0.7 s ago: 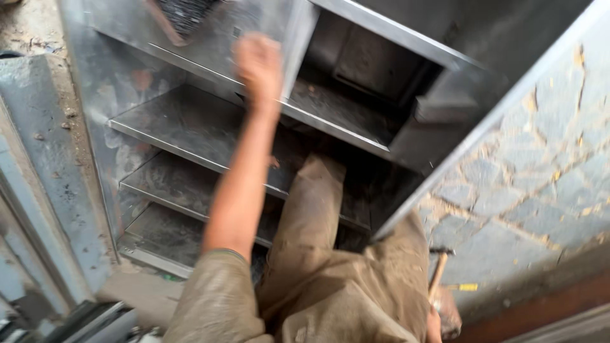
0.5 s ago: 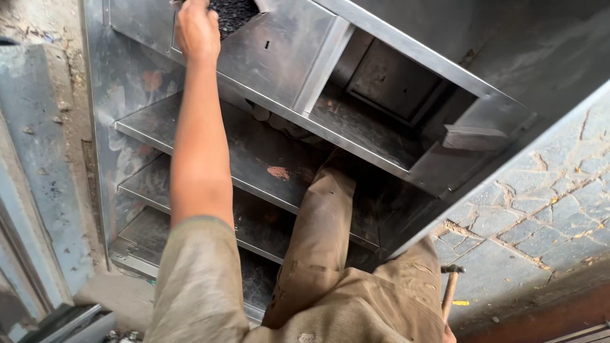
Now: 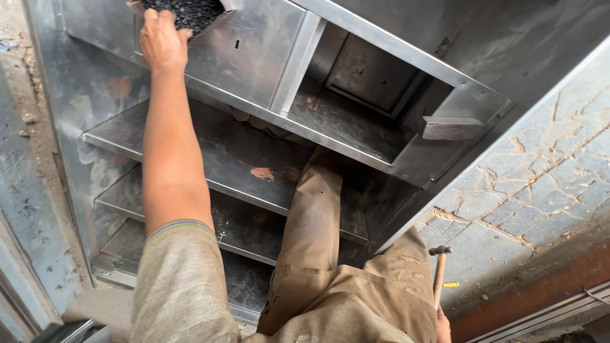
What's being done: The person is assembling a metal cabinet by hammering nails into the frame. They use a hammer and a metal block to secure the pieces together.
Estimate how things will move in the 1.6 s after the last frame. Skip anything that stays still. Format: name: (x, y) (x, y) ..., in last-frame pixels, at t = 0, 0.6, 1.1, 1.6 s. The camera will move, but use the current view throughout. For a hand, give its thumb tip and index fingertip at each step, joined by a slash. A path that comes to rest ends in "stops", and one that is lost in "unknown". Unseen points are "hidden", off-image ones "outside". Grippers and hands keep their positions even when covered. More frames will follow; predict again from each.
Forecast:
hammer with wooden handle: (439, 272) (429, 281) (402, 257) (424, 275)
small dark nails: hidden hidden (328, 185) (366, 163)
left hand: (183, 30)/(169, 18) (156, 54)/(154, 47) (330, 181)/(328, 175) (371, 166)/(370, 159)
right hand: (414, 291)/(416, 286) (409, 305)/(408, 300) (388, 286)/(388, 284) (409, 301)/(406, 295)

